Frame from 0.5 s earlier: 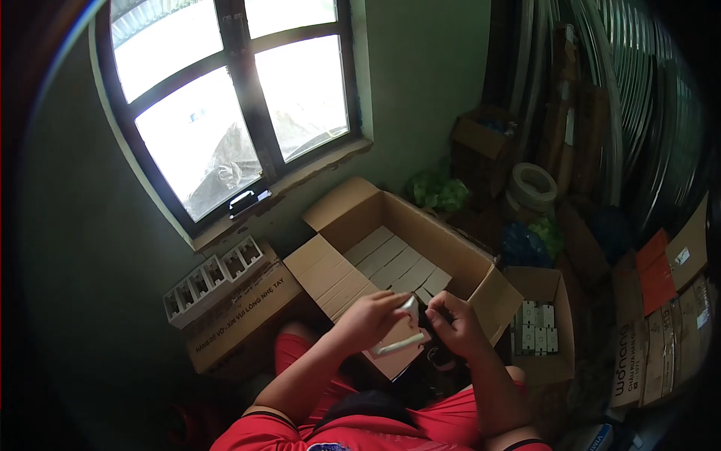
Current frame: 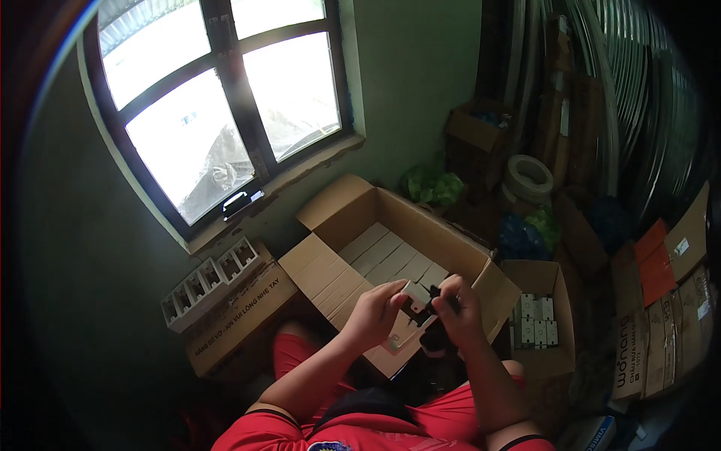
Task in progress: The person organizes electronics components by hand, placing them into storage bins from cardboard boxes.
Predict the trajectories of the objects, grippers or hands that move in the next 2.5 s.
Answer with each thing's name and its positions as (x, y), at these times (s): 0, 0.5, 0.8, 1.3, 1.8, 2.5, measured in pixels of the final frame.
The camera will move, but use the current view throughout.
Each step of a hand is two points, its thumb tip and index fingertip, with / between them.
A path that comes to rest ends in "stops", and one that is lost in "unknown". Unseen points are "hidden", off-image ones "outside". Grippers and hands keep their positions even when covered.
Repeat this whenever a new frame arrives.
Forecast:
white plastic electrical box: (408, 312) (426, 314) (407, 290) (408, 310) (427, 323) (399, 291)
black cloth: (437, 322) (447, 324) (426, 334) (444, 316) (471, 308) (433, 333)
left hand: (403, 294)/(409, 282) (412, 282)/(417, 263) (390, 262)/(400, 248) (401, 276)/(417, 268) (412, 284)/(429, 278) (382, 263)/(401, 255)
right hand: (433, 299)/(445, 298) (450, 294)/(457, 298) (428, 308)/(440, 308) (435, 307)/(450, 301) (458, 297)/(467, 290) (422, 326)/(428, 309)

